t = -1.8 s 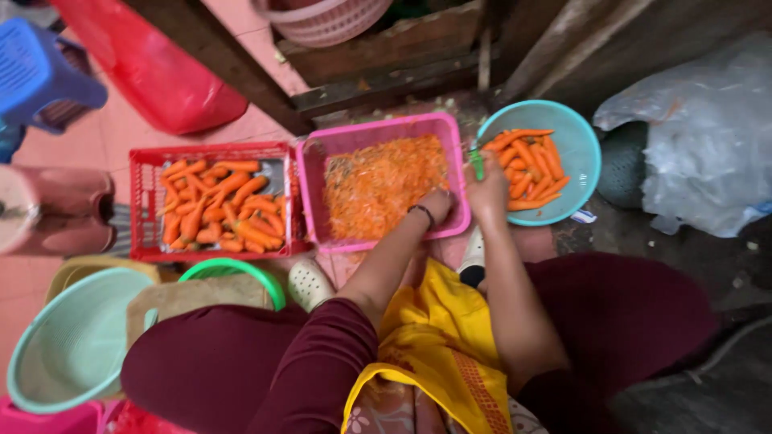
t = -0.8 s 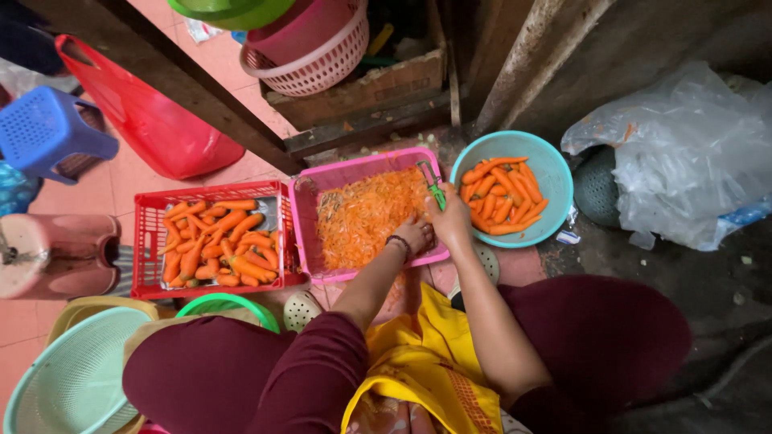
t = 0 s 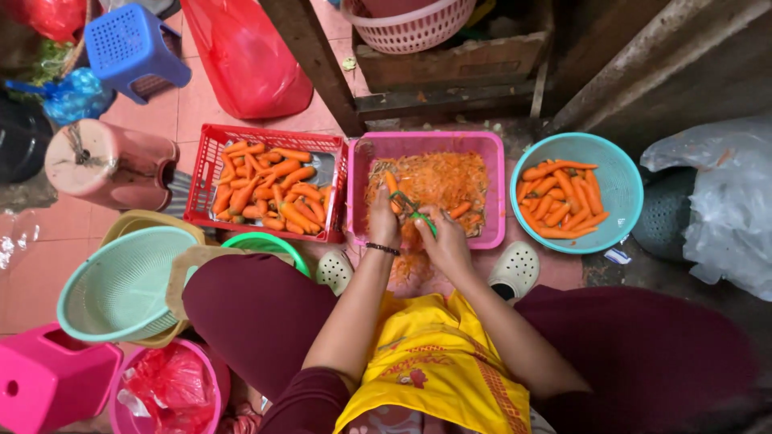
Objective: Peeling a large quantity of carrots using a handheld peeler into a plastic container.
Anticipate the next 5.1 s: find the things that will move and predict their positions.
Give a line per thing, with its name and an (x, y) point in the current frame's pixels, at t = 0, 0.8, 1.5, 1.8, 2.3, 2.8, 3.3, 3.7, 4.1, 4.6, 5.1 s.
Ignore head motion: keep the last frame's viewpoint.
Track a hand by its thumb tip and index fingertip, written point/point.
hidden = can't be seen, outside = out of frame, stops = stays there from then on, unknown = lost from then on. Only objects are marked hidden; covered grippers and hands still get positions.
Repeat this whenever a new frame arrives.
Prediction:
green handheld peeler: (415, 212) (422, 220) (414, 219) (434, 197) (421, 214) (410, 219) (413, 221) (439, 204) (424, 209) (408, 218) (408, 221)
long slender carrot: (393, 192) (400, 199) (394, 198) (420, 210) (407, 201) (397, 201) (399, 198) (407, 200) (410, 211) (396, 200) (393, 196)
left hand: (385, 185)/(397, 180) (396, 190)/(403, 194) (385, 191)/(392, 191) (413, 195)/(421, 190) (401, 195)/(411, 196) (390, 191)/(396, 183) (392, 186)/(398, 174) (398, 191)/(406, 183) (405, 196)/(410, 191) (390, 192)/(399, 184) (386, 189)/(394, 178)
right hand: (419, 220)/(419, 210) (422, 222)/(423, 213) (414, 227)/(416, 217) (436, 207)/(438, 198) (421, 222)/(423, 212) (415, 228)/(417, 219) (417, 227)/(417, 218) (433, 212)/(436, 203) (427, 218)/(429, 207) (415, 229)/(419, 218) (417, 232)/(417, 220)

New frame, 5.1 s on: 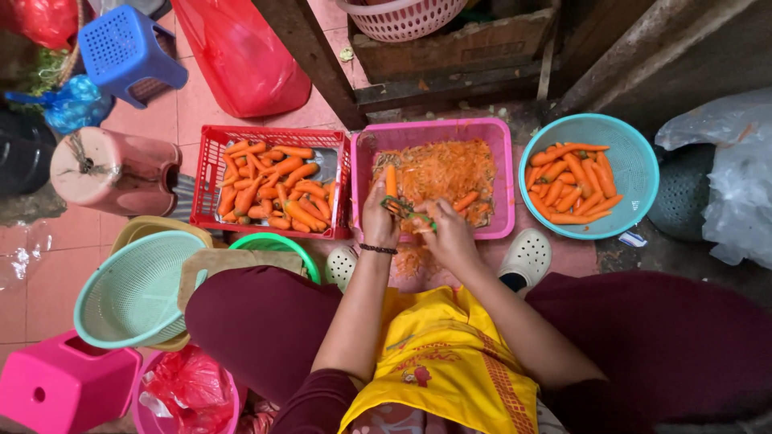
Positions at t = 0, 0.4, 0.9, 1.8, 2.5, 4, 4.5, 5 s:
green handheld peeler: (408, 212) (457, 178) (435, 190) (418, 208) (415, 212) (445, 181) (454, 177) (457, 173)
long slender carrot: (391, 188) (415, 194) (412, 202) (389, 198) (396, 192) (412, 198) (418, 199) (429, 208)
left hand: (382, 181)/(390, 169) (402, 186)/(417, 183) (401, 188)/(419, 184) (382, 189)/(393, 186) (387, 185)/(398, 177) (402, 189)/(413, 189) (407, 192)/(419, 186) (420, 197)/(431, 191)
right hand: (418, 223)/(417, 210) (453, 188)/(455, 182) (437, 200)/(436, 188) (423, 218)/(424, 206) (419, 219)/(420, 210) (440, 194)/(444, 186) (455, 193)/(456, 180) (448, 186)/(458, 177)

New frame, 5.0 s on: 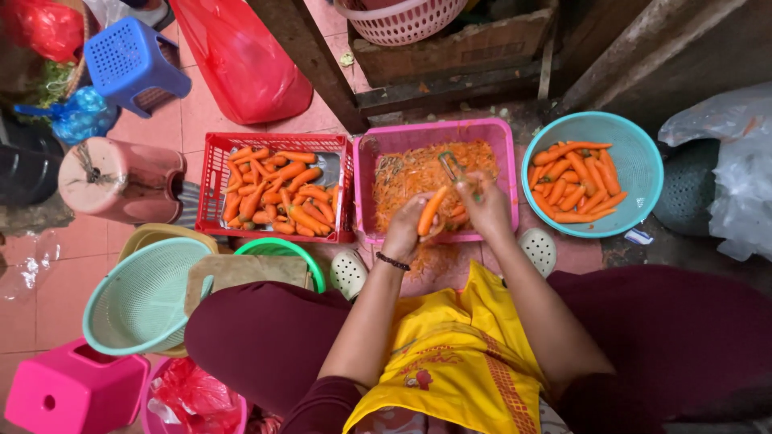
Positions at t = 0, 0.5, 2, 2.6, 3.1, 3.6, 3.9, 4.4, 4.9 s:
green handheld peeler: (458, 176) (435, 194) (453, 174) (421, 196) (440, 183) (457, 176) (447, 180) (444, 186) (428, 207)
long slender carrot: (431, 210) (413, 195) (424, 190) (419, 189) (426, 201) (428, 197) (428, 199) (417, 203) (425, 224)
left hand: (422, 199)/(432, 193) (414, 202)/(414, 189) (416, 203)/(424, 200) (415, 203)/(420, 193) (417, 207)/(425, 196) (417, 204)/(426, 199) (413, 203)/(425, 198) (404, 206)/(416, 202) (419, 212)/(416, 214)
right hand: (449, 188)/(460, 180) (440, 207)/(442, 195) (457, 193)/(460, 183) (440, 211)/(439, 198) (451, 205)/(452, 192) (463, 198)/(464, 188) (456, 202)/(456, 190) (450, 207)/(454, 198) (423, 217)/(429, 213)

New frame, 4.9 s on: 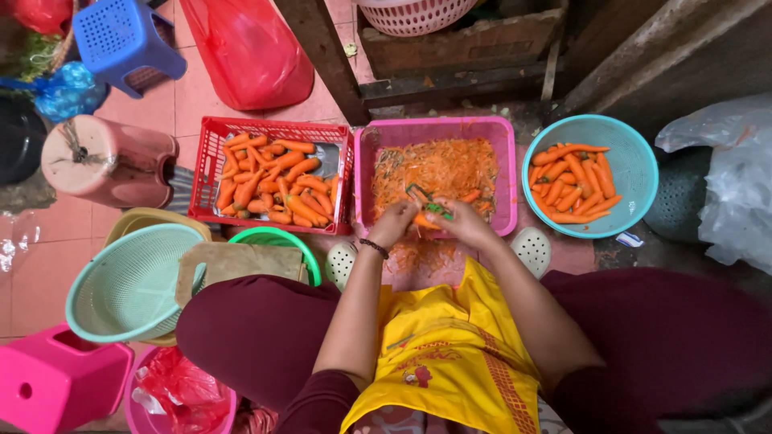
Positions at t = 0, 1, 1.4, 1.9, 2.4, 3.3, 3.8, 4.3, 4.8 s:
green handheld peeler: (429, 204) (450, 182) (435, 192) (430, 191) (454, 179) (434, 191) (439, 188) (434, 188) (460, 182)
long slender carrot: (425, 221) (420, 196) (418, 199) (420, 199) (421, 198) (415, 202) (415, 198) (423, 202) (431, 209)
right hand: (424, 213)/(430, 210) (452, 203)/(454, 195) (442, 208)/(445, 210) (440, 207)/(445, 207) (458, 199)/(459, 200) (441, 206)/(444, 203) (440, 201)/(450, 203) (444, 203)/(448, 200) (450, 191)/(457, 183)

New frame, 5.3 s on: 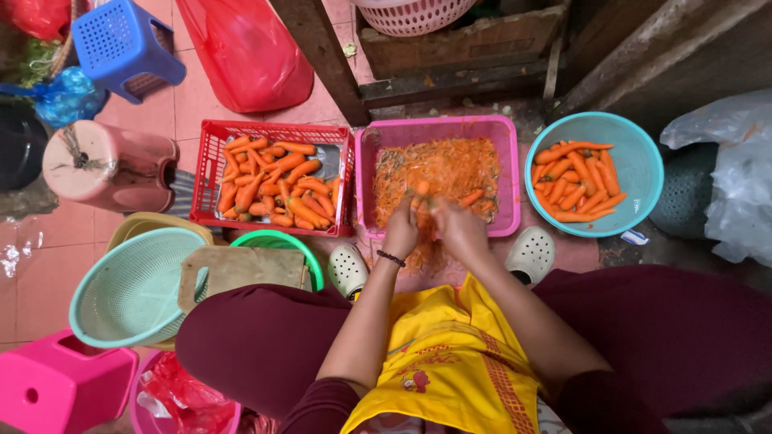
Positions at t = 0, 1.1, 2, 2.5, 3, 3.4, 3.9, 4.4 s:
green handheld peeler: (422, 199) (461, 184) (461, 199) (455, 196) (457, 191) (450, 185) (458, 183) (454, 180)
long slender carrot: (420, 195) (437, 207) (598, 144) stops
short thick carrot: hidden hidden hidden (449, 217) (439, 200) (433, 205) (443, 207) (429, 205)
left hand: (417, 205)/(422, 201) (424, 208)/(430, 216) (413, 215)/(410, 205) (425, 216)/(422, 205) (427, 207)/(429, 201) (432, 209)/(435, 203) (442, 211)/(443, 205) (420, 197)/(426, 192)
right hand: (437, 207)/(442, 205) (447, 188)/(452, 195) (459, 212)/(484, 191) (446, 215)/(472, 194) (432, 214)/(450, 189) (436, 193)/(441, 194) (444, 193)/(451, 196) (442, 186)/(447, 200)

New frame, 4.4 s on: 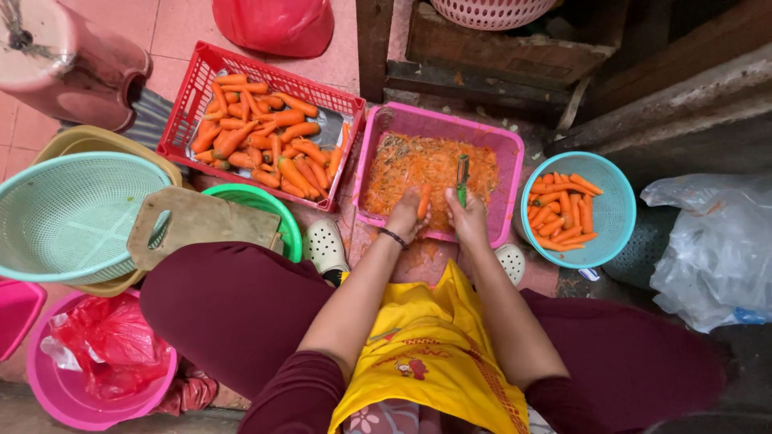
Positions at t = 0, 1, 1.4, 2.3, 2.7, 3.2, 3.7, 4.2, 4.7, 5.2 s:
green handheld peeler: (462, 184) (430, 215) (416, 216) (423, 210) (434, 206) (460, 191) (437, 192) (418, 214) (414, 219) (440, 208)
short thick carrot: (423, 203) (415, 206) (403, 199) (413, 201) (409, 198) (420, 209) (420, 210) (400, 193) (394, 191) (400, 199)
left hand: (418, 193)/(422, 189) (410, 192)/(421, 196) (399, 192)/(404, 192) (415, 190)/(418, 188) (404, 189)/(408, 177) (413, 197)/(420, 186) (413, 194)/(423, 188) (395, 186)/(400, 185) (392, 182)/(393, 172) (396, 183)/(401, 175)
right hand: (449, 187)/(450, 201) (435, 223)/(437, 215) (424, 230)/(427, 223) (433, 222)/(433, 218) (438, 217)/(439, 209) (459, 205)/(461, 198) (445, 211)/(444, 199) (424, 221)/(426, 215) (422, 227)/(421, 218) (435, 217)/(436, 201)

